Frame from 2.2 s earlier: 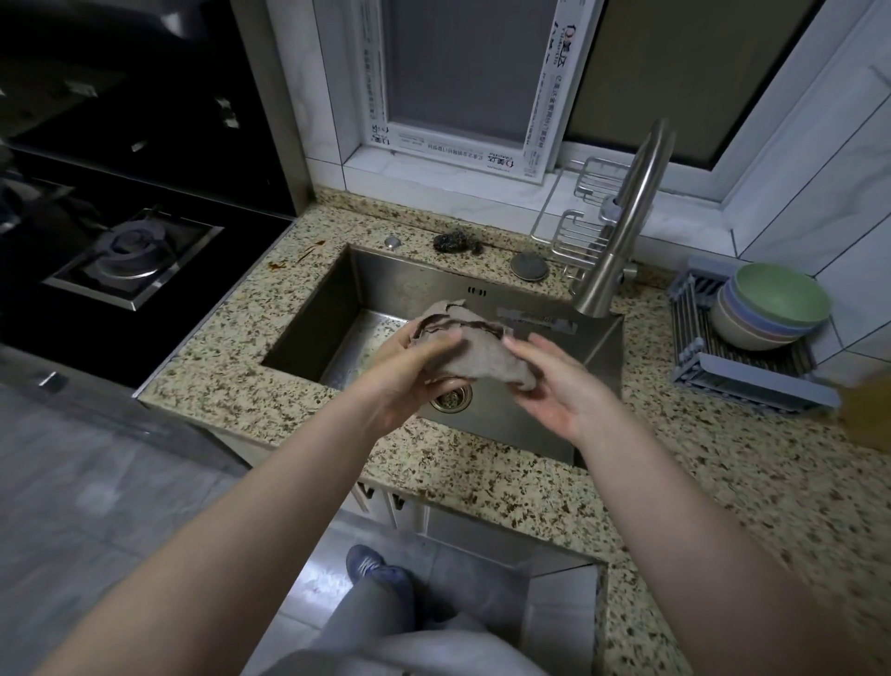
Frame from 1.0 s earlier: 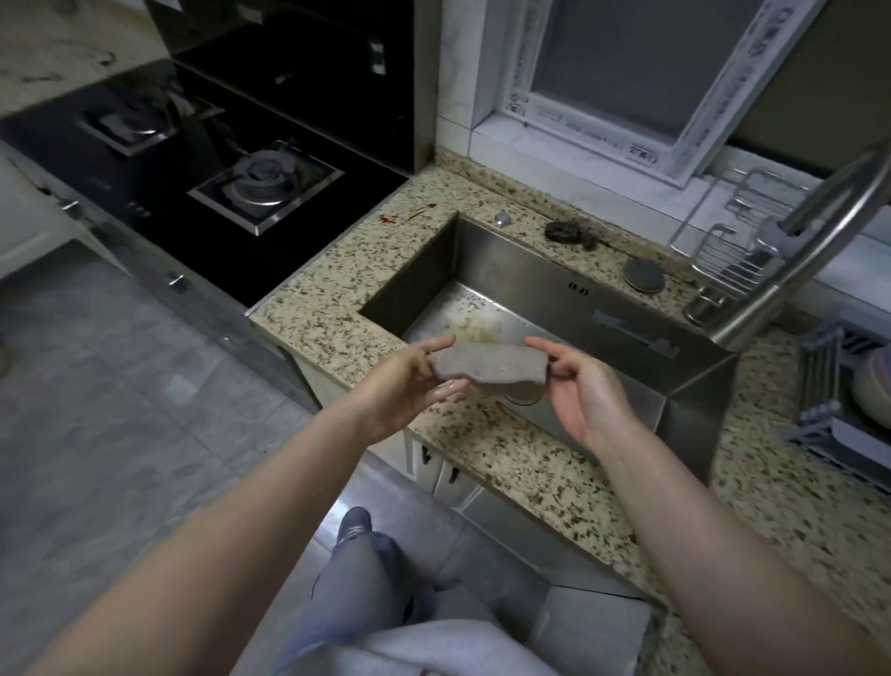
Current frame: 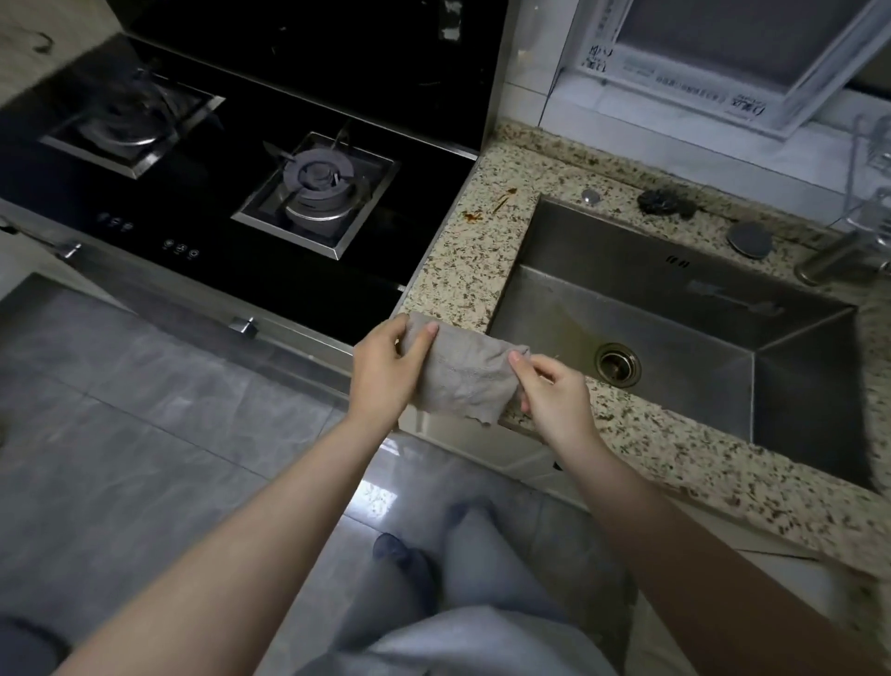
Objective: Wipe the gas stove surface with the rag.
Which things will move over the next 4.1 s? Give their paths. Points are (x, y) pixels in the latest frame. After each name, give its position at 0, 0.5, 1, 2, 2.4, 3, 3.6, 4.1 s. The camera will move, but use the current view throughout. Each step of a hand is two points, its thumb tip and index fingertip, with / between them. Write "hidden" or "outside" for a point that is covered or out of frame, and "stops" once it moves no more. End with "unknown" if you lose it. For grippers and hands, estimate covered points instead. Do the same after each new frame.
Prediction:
gray rag: (462, 369) (453, 339) (455, 286) (507, 220) (518, 194) (510, 182) (516, 165) (500, 183)
left hand: (431, 322)/(417, 352) (400, 279)/(405, 273) (405, 232)/(416, 224) (444, 230)/(436, 215) stops
right hand: (514, 355)/(514, 388) (430, 319)/(461, 291) (434, 259)/(457, 233) (509, 186)/(531, 176) (511, 162)/(525, 147) (488, 164)/(487, 147) (490, 160)/(494, 140) (475, 180)/(476, 163)

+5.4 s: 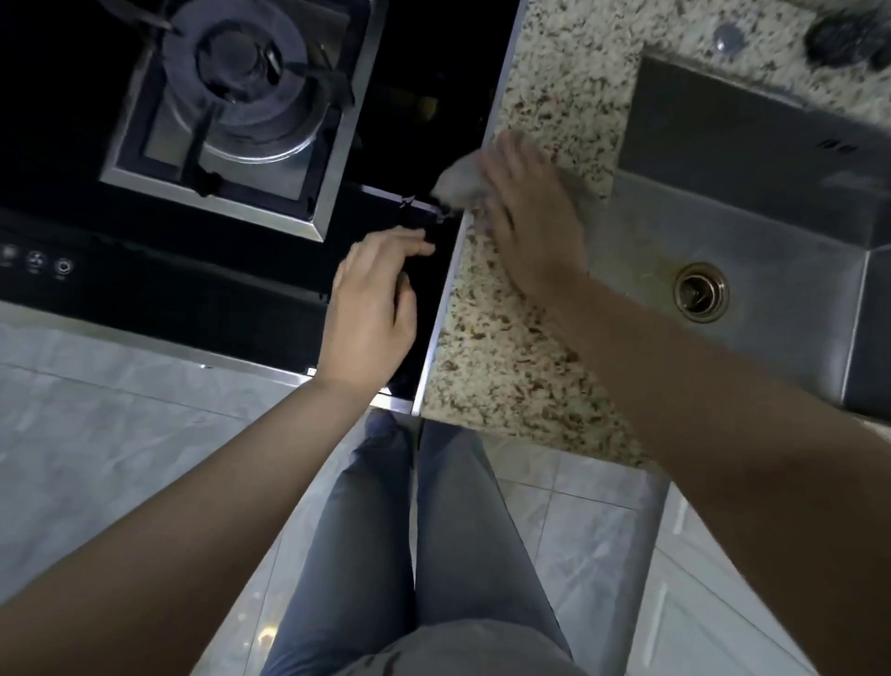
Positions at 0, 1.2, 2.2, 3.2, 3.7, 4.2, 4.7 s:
gray rag: (515, 202) (488, 307) (522, 240) outside (455, 32) (443, 104) (393, 252)
left hand: (390, 283)/(421, 248) (369, 315)/(394, 273) (364, 308)/(385, 269) (386, 258)/(370, 223) (380, 258)/(368, 222) (369, 257)/(349, 212) (265, 302)/(235, 244)
right hand: (494, 193)/(494, 144) (458, 298)/(457, 251) (491, 205)/(499, 165) outside (415, 24)/outside (394, 106)/(384, 60) (357, 269)/(332, 225)

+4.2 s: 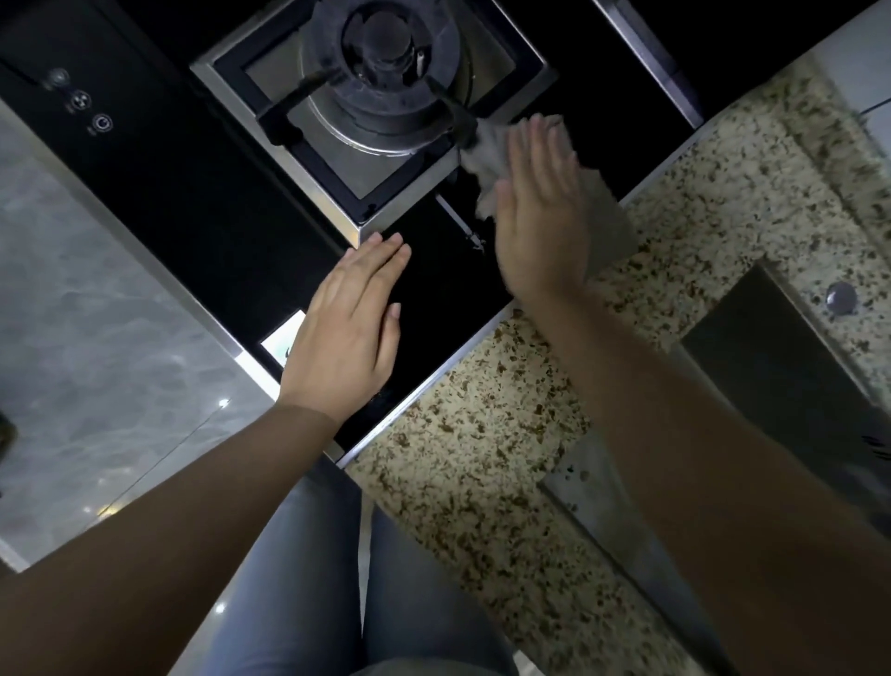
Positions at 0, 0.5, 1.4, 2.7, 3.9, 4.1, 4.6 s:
gray rag: (547, 198) (415, 304) (290, 273) (292, 256) (508, 222) (571, 190) (617, 84)
left hand: (389, 296)/(397, 243) (262, 280)/(268, 209) (164, 289)/(162, 216) (157, 274)/(184, 230) (377, 287)/(394, 218) (414, 270)/(439, 202) (454, 239)/(475, 186)
right hand: (501, 174)/(519, 126) (371, 300)/(375, 243) (234, 281)/(212, 239) (236, 256)/(226, 204) (477, 217)/(484, 170) (540, 163)/(562, 121) (582, 69)/(577, 30)

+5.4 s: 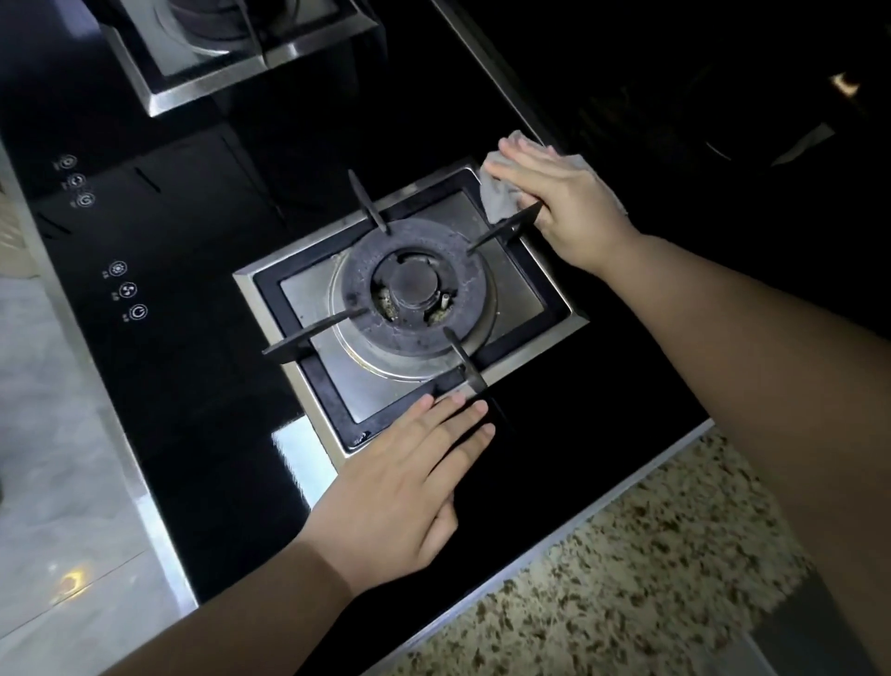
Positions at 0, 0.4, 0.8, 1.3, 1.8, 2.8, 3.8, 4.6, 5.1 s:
gray rag: (547, 192) (545, 189) (642, 330) (550, 187) (659, 346) (605, 266) (639, 397) (317, 557) (346, 495)
left hand: (447, 490)/(486, 423) (445, 483)/(484, 420) (451, 485)/(484, 424) (451, 484)/(487, 422) (450, 486)/(485, 425) (451, 480)/(486, 424) (439, 484)/(462, 445) (179, 495)/(208, 457) (135, 487)/(186, 450)
right hand: (521, 198)/(491, 162) (514, 199)/(490, 161) (607, 334)/(592, 291) (515, 186)/(500, 153) (622, 349)/(613, 302) (579, 259)/(573, 210) (597, 373)/(643, 321) (261, 544)/(318, 476) (309, 466)/(380, 422)

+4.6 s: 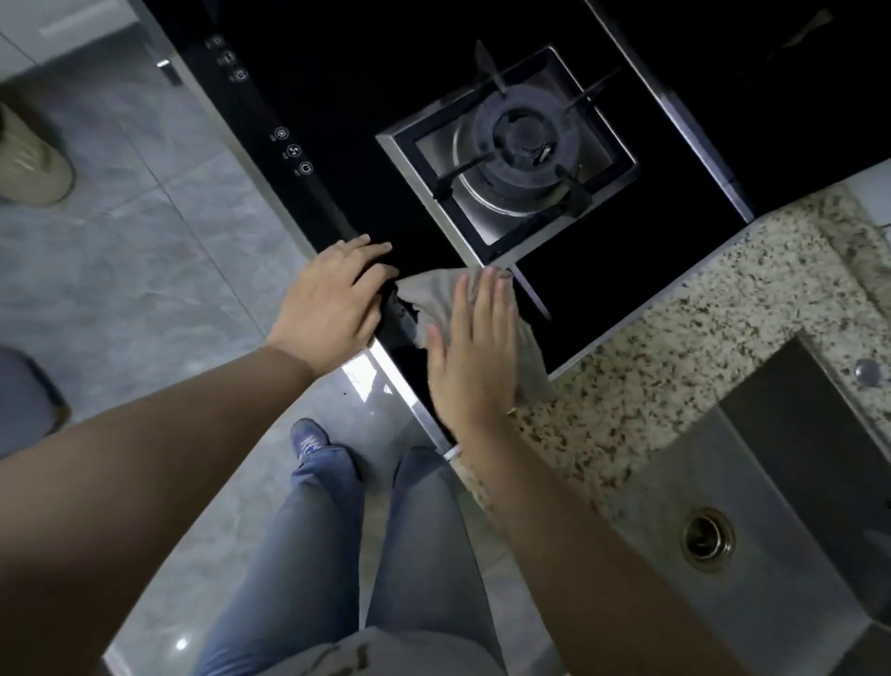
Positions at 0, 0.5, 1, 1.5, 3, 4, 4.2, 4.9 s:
gray rag: (475, 332) (488, 292) (529, 274) (518, 295) (247, 75) (309, 55) (353, 45) outside
left hand: (372, 294)/(384, 272) (346, 286)/(367, 267) (348, 284)/(366, 266) (347, 287)/(369, 264) (120, 80)/outside outside outside outside
right hand: (434, 326)/(470, 278) (462, 272)/(508, 240) (512, 247)/(551, 229) (494, 263)/(537, 239) (198, 66)/(216, 20) (284, 24)/outside (333, 9)/outside outside

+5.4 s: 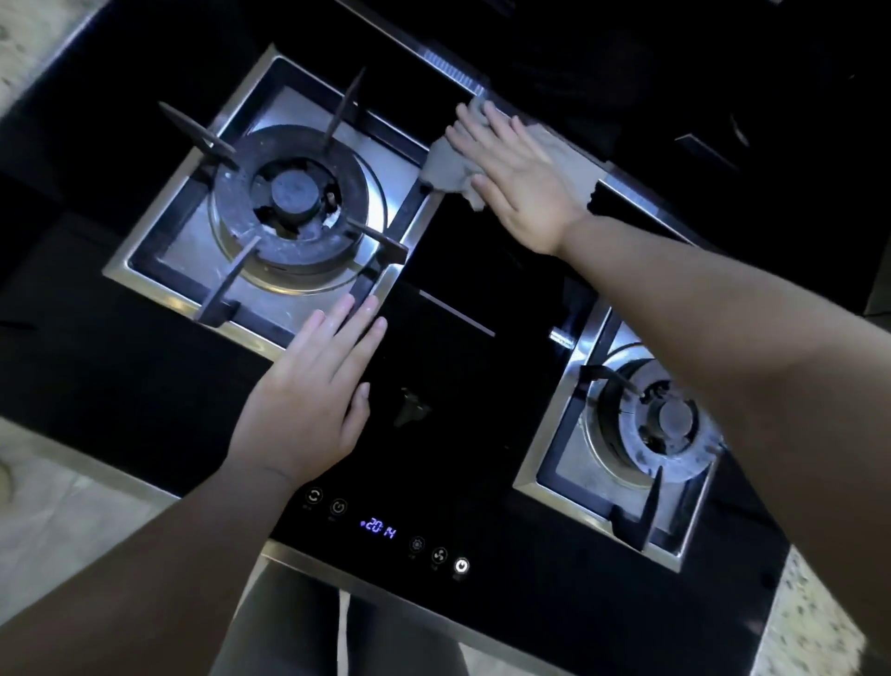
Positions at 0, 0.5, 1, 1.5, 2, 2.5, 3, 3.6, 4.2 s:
gray rag: (510, 163) (484, 132) (590, 204) (615, 228) (539, 197) (546, 246) (559, 268) (478, 291) (435, 404)
left hand: (362, 373)/(372, 313) (361, 371)/(372, 313) (360, 371)/(371, 314) (361, 371)/(370, 312) (361, 373)/(371, 314) (362, 376)/(371, 312) (362, 374)/(371, 307) (360, 371)/(367, 303) (379, 381)/(366, 303)
right hand: (473, 171)/(457, 129) (448, 137)/(428, 96) (556, 219)/(533, 173) (584, 238)/(587, 185) (498, 197)/(502, 141) (514, 219)/(547, 181) (532, 244)/(578, 218) (447, 256)/(473, 215) (392, 380)/(419, 330)

